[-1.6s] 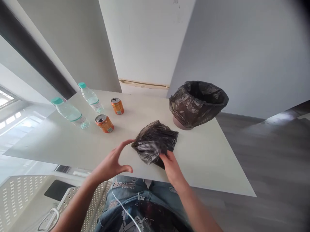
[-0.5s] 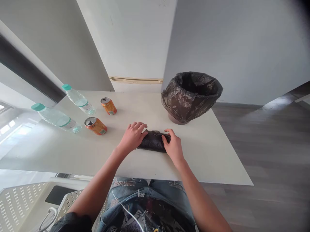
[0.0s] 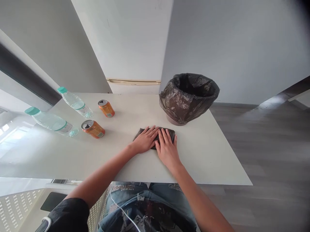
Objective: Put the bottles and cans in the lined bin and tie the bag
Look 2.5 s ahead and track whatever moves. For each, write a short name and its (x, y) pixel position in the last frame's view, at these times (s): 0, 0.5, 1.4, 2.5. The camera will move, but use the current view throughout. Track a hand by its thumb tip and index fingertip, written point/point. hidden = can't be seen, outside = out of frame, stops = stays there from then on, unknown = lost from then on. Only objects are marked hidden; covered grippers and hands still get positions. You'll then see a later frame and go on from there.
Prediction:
folded black plastic bag: (156, 137) (157, 135) (173, 138) (189, 141)
left hand: (157, 141)/(160, 131) (159, 138)/(162, 128) (178, 212)/(174, 205) (161, 199)/(155, 196)
right hand: (157, 142)/(158, 132) (162, 139)/(165, 129) (185, 146)/(189, 138) (193, 142)/(191, 135)

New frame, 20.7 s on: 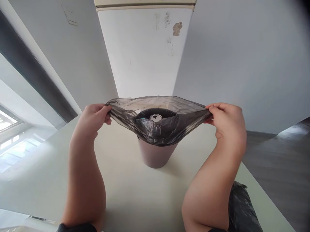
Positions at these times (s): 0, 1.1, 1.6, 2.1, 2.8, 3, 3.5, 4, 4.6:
translucent black bin liner: (157, 121) (155, 121) (154, 121) (154, 119) (151, 125) (152, 124) (153, 124) (157, 127) (154, 130)
right hand: (207, 108)/(205, 108) (210, 128)/(203, 115) (183, 142)/(184, 139) (197, 109)/(200, 114) (168, 111)/(159, 105) (159, 109)/(152, 97) (148, 116)/(160, 108) (161, 120)/(162, 117) (153, 125)/(152, 124)

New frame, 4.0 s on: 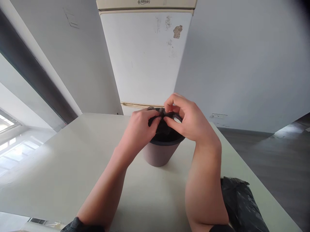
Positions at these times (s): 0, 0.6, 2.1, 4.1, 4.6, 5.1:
translucent black bin liner: (163, 125) (159, 129) (156, 124) hidden hidden (216, 180)
mauve plastic bin: (160, 146) (160, 146) (160, 146) (153, 135) (153, 136) (150, 129)
left hand: (158, 119)/(161, 126) (159, 106)/(146, 127) (151, 103)/(155, 98) (140, 117)/(136, 124) (141, 116)/(133, 125) (139, 117)/(134, 122)
right hand: (168, 118)/(169, 115) (161, 122)/(159, 122) (162, 119)/(160, 124) unknown

